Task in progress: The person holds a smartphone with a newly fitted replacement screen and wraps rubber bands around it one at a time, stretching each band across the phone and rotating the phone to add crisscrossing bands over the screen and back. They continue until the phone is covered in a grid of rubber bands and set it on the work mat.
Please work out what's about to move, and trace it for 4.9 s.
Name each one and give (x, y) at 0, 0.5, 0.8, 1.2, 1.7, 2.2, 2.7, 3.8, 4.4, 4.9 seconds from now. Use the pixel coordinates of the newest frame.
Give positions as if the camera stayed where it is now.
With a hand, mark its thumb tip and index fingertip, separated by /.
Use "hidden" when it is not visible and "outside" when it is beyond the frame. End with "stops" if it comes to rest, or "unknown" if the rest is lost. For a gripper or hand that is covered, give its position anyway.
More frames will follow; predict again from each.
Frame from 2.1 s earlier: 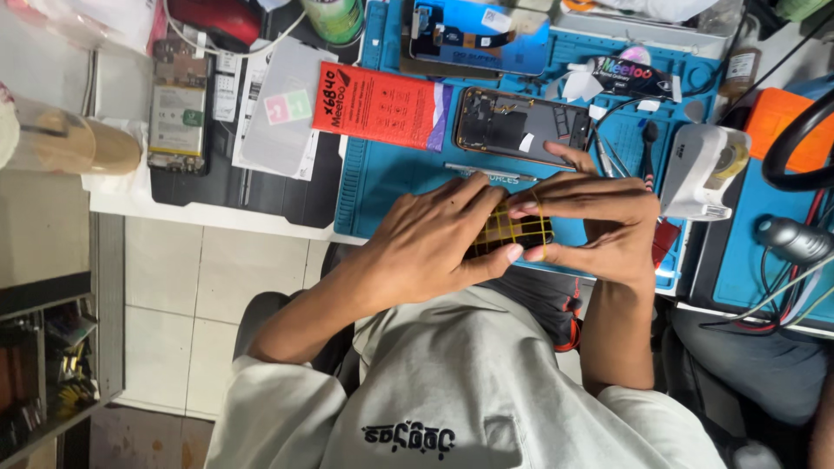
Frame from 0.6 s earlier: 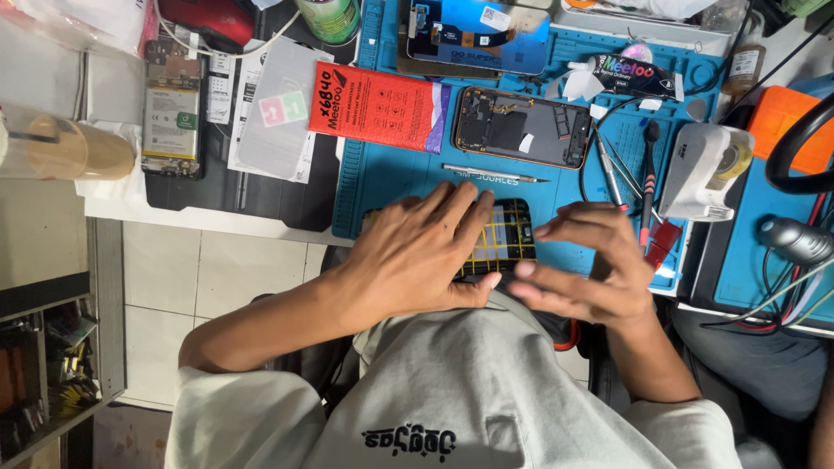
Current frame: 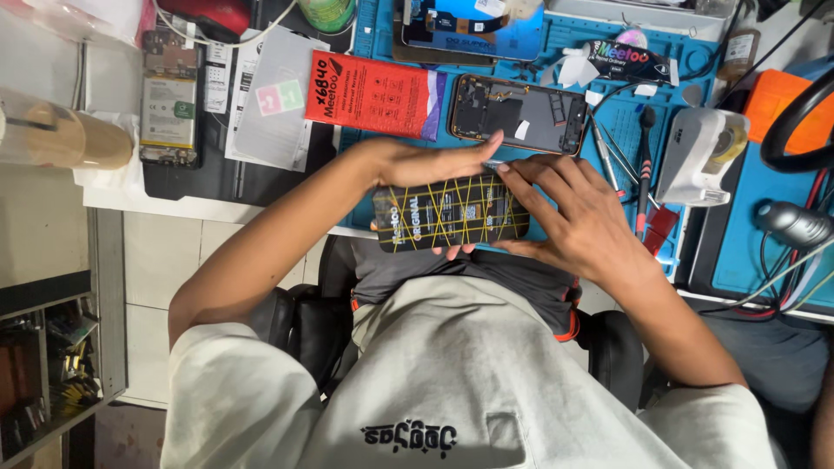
smartphone wrapped in yellow rubber bands: (451, 214) (492, 186) (484, 189) (482, 191) (484, 203) (479, 222) stops
left hand: (495, 140)/(492, 217) (444, 228)/(459, 147) (447, 223)/(457, 150) (452, 225)/(454, 146) (477, 252)/(482, 164) (474, 262)/(496, 180) (467, 254)/(493, 174) (479, 260)/(502, 182) (483, 259)/(508, 180) (481, 258)/(502, 170)
right hand: (501, 245)/(503, 167) (527, 224)/(559, 140) (521, 229)/(539, 142) (512, 232)/(536, 140) (512, 242)/(530, 166) (503, 261)/(525, 186) (507, 258)/(527, 179) (497, 262)/(523, 167) (500, 261)/(533, 162) (513, 264)/(545, 161)

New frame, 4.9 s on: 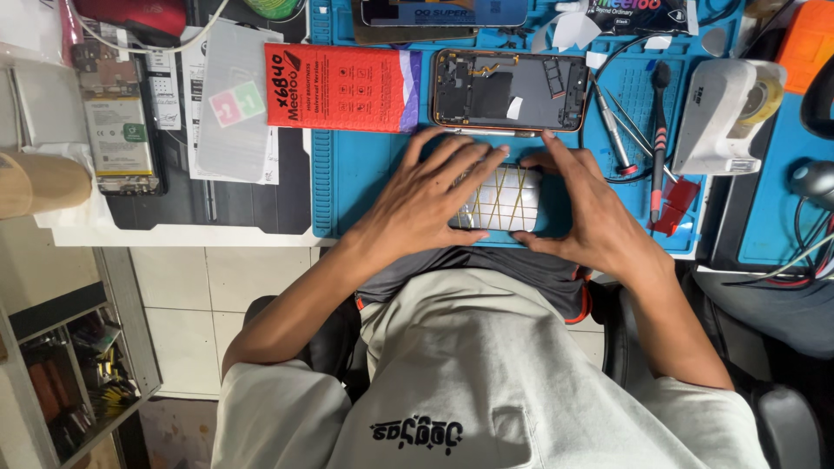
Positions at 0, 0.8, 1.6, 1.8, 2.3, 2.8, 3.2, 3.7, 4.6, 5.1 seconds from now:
smartphone wrapped in yellow rubber bands: (474, 198) (476, 197) (518, 210) (503, 205) (538, 220) (531, 226) (524, 219) (520, 216) (526, 228) (529, 236)
left hand: (485, 239)/(499, 144) (418, 234)/(412, 137) (476, 283)/(480, 207) (460, 275)/(453, 193) (522, 273)/(504, 240) (512, 258)/(495, 239) (504, 246)/(485, 226) (498, 235)/(477, 218) (458, 224)/(441, 193) (443, 221)/(432, 207)
right hand: (519, 241)/(545, 130) (541, 240)/(560, 133) (550, 226)/(599, 135) (544, 227)/(592, 135) (535, 220)/(646, 171) (523, 241)/(662, 189) (521, 229)/(660, 190) (522, 229)/(662, 192) (553, 240)/(715, 269) (563, 248)/(736, 296)

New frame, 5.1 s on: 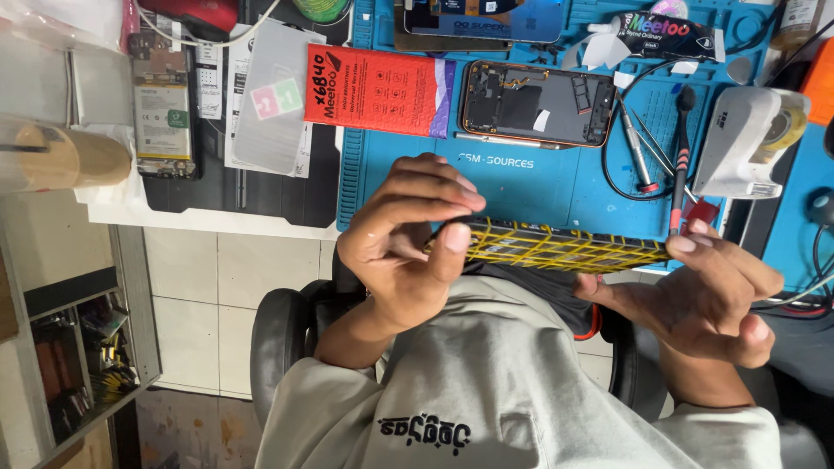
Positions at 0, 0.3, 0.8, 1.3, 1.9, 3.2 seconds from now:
smartphone wrapped in yellow rubber bands: (547, 246) (546, 252) (535, 261) (517, 241) (494, 210) (485, 184)
left hand: (466, 224)/(456, 210) (452, 208)/(445, 194) (426, 183)/(430, 184) (412, 170)/(420, 164) (410, 160)/(409, 155) (433, 219)/(420, 147)
right hand: (577, 263)/(753, 317) (574, 284)/(778, 334) (572, 326)/(825, 353) (561, 318)/(818, 280) (545, 269)/(719, 193) (771, 185)/(752, 206)

